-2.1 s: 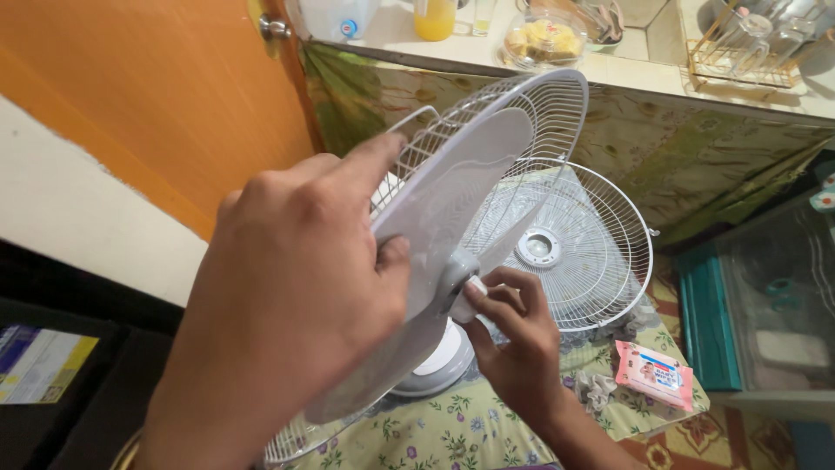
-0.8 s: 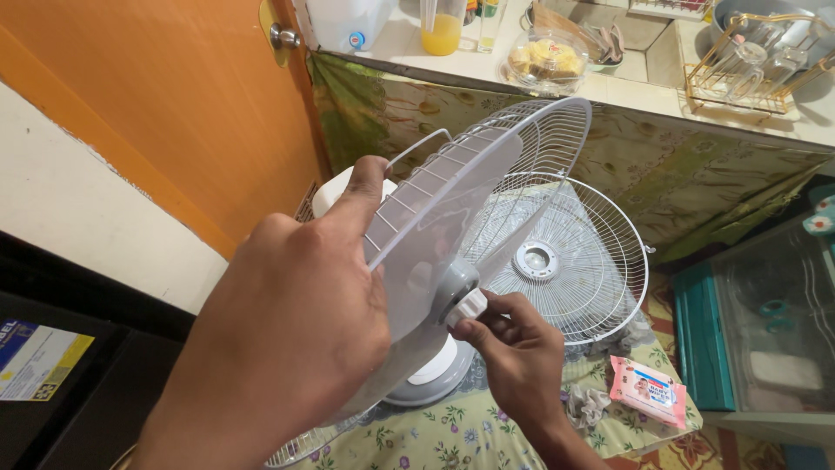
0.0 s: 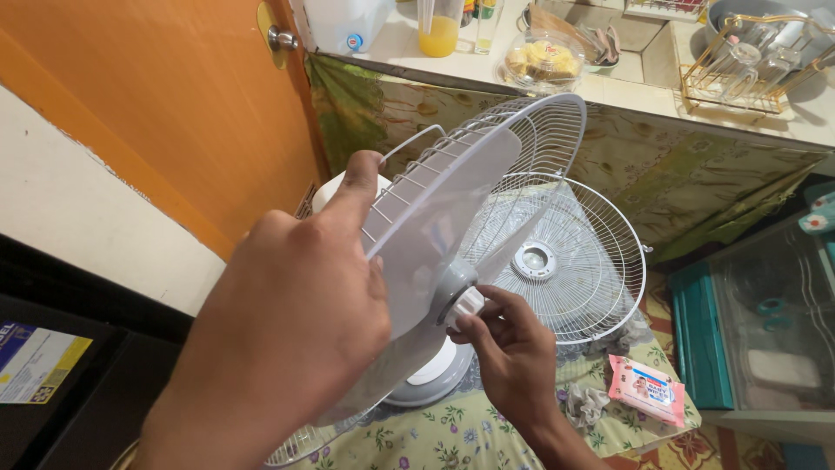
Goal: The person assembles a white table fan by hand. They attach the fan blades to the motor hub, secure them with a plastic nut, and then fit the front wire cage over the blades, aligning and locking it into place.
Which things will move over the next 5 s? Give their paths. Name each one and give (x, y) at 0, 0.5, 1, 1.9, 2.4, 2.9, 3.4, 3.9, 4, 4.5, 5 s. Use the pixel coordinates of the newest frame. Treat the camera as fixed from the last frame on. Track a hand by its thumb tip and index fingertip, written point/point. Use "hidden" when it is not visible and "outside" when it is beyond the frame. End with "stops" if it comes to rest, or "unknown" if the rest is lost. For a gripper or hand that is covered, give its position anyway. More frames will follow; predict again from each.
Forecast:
left hand: (372, 264)/(359, 158) (372, 265)/(357, 163) (374, 267)/(361, 162) (378, 266)/(362, 159) (372, 266)/(362, 159) (372, 267)/(359, 161) (384, 299)/(329, 204) (442, 370)/(415, 334) (436, 353)/(404, 322) (429, 321)/(416, 308) (432, 318)/(417, 306)
right hand: (463, 322)/(474, 289) (461, 332)/(479, 296) (459, 338)/(486, 288) (454, 333)/(478, 299) (456, 333)/(481, 292) (455, 319)/(476, 316) (457, 326)/(480, 291) (445, 333)/(471, 285) (446, 333)/(473, 283) (451, 333)/(466, 288) (449, 325)/(469, 287)

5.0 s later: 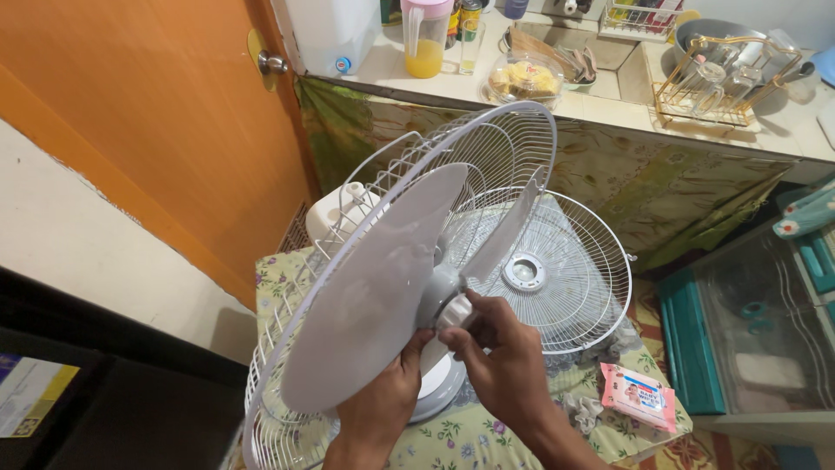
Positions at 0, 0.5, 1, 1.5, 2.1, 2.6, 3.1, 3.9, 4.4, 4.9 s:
right hand: (445, 336)/(463, 299) (447, 332)/(466, 319) (441, 333)/(463, 307) (448, 323)/(461, 314) (447, 318)/(462, 317) (472, 296)/(451, 338) (478, 290)/(456, 347) (447, 318)/(456, 336) (445, 333)/(460, 281) (442, 333)/(462, 287)

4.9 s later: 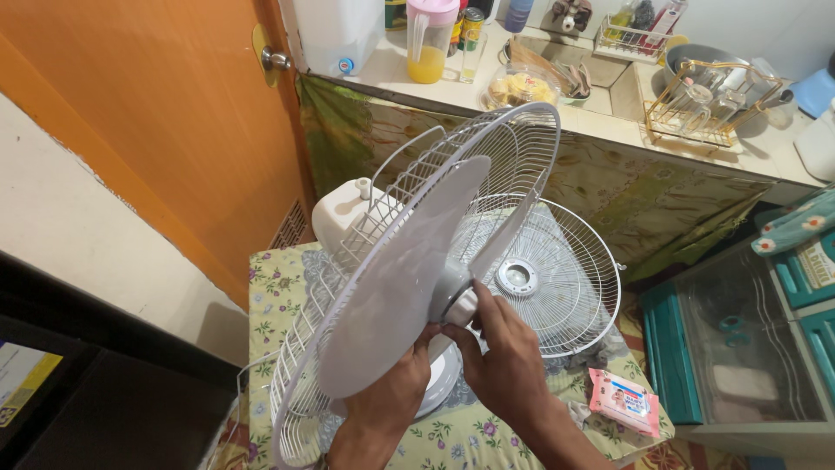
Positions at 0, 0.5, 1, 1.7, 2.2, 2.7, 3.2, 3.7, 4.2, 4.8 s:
white ribbed plastic blade nut: (462, 308) (466, 308) (463, 308) (466, 314) (463, 311) (466, 309) (479, 320) (497, 335) (533, 350) (565, 375)
white table fan body with rear wire guard: (393, 245) (394, 245) (392, 245) (392, 247) (390, 245) (391, 243) (387, 240) (404, 240) (412, 239) (404, 248)
left hand: (437, 325)/(422, 313) (436, 330)/(428, 321) (435, 330)/(429, 323) (437, 331)/(423, 321) (437, 328)/(417, 317) (436, 326)/(420, 313) (434, 323)/(417, 305) (416, 372)/(402, 349) (457, 311)/(472, 313) (446, 313)/(464, 315)
right hand: (449, 328)/(471, 284) (460, 319)/(465, 318) (466, 313)/(467, 327) (469, 318)/(469, 311) (467, 320)/(470, 313) (461, 323)/(468, 307) (495, 316)/(468, 324) (522, 349)/(494, 306) (548, 376)/(526, 317) (603, 389)/(534, 342)

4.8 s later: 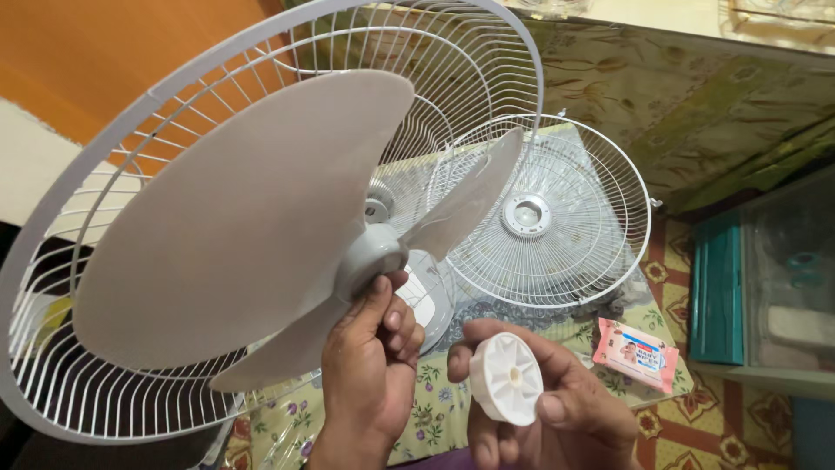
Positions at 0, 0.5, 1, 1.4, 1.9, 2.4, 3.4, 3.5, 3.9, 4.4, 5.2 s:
white ribbed plastic blade nut: (506, 379) (481, 348) (463, 345) (443, 330) (433, 296) (437, 294) (408, 291) (411, 286) (404, 285) (395, 284) (402, 280)
translucent three-blade fan propeller: (365, 257) (351, 264) (351, 264) (351, 264) (358, 272) (353, 266) (361, 254) (356, 253) (335, 251) (339, 250) (331, 256)
white table fan body with rear wire guard: (294, 202) (266, 226) (266, 226) (266, 226) (266, 226) (266, 226) (285, 207) (279, 207) (258, 209) (259, 210) (249, 215)
left hand: (376, 282)/(402, 283) (453, 378)/(441, 349) (445, 365)/(446, 374) (439, 352)/(436, 336) (377, 310)/(395, 311) (389, 320)/(400, 330) (358, 310)/(342, 292) (348, 308)/(337, 292) (334, 309)/(331, 288) (336, 317)/(335, 298) (332, 310)/(323, 300)
right hand: (553, 406)/(475, 327) (499, 392)/(481, 294) (478, 391)/(466, 306) (452, 374)/(444, 297) (436, 330)/(441, 264) (439, 330)/(453, 269) (399, 323)/(422, 283) (402, 320)/(425, 282) (394, 320)/(414, 284) (388, 314)/(405, 277) (391, 302)/(411, 263)

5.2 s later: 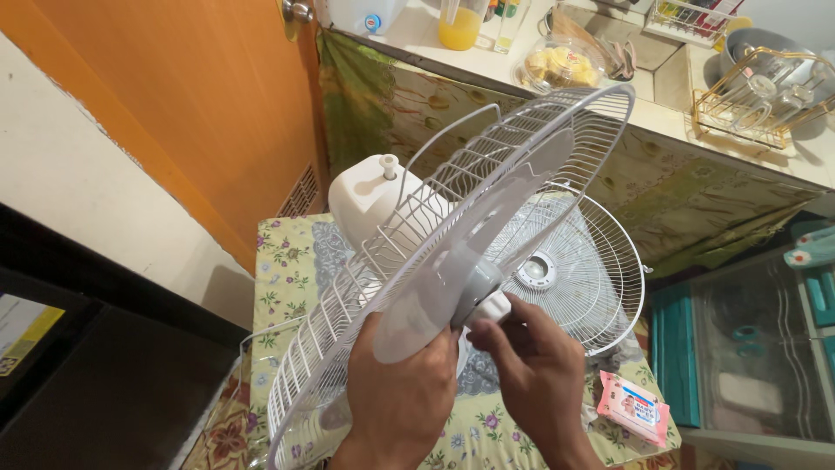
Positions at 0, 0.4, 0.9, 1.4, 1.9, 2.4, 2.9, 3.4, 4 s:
right hand: (480, 329)/(496, 296) (479, 341)/(503, 299) (472, 337)/(498, 298) (474, 332)/(499, 297) (481, 322)/(498, 308) (484, 327)/(494, 306) (477, 332)/(503, 296) (488, 321)/(496, 306) (486, 326)/(494, 316)

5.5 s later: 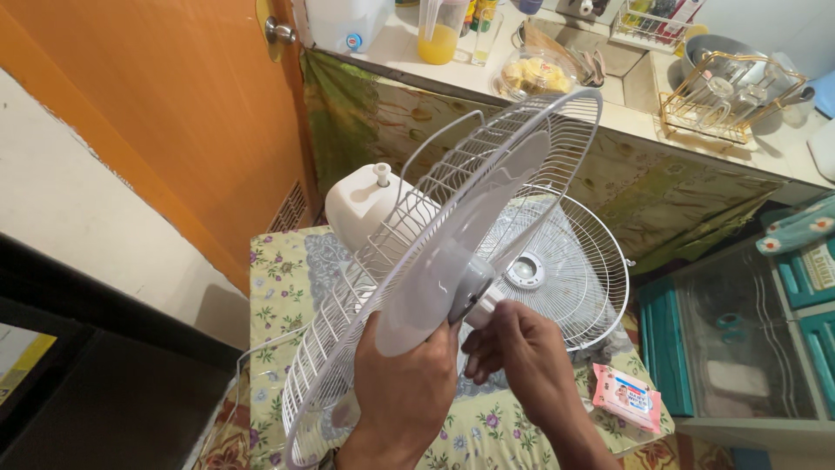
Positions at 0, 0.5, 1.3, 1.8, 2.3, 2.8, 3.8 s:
right hand: (490, 312)/(481, 317) (484, 318)/(482, 317) (472, 332)/(490, 297) (480, 338)/(521, 280) (473, 335)/(499, 293) (471, 342)/(515, 290) (471, 331)/(502, 292)

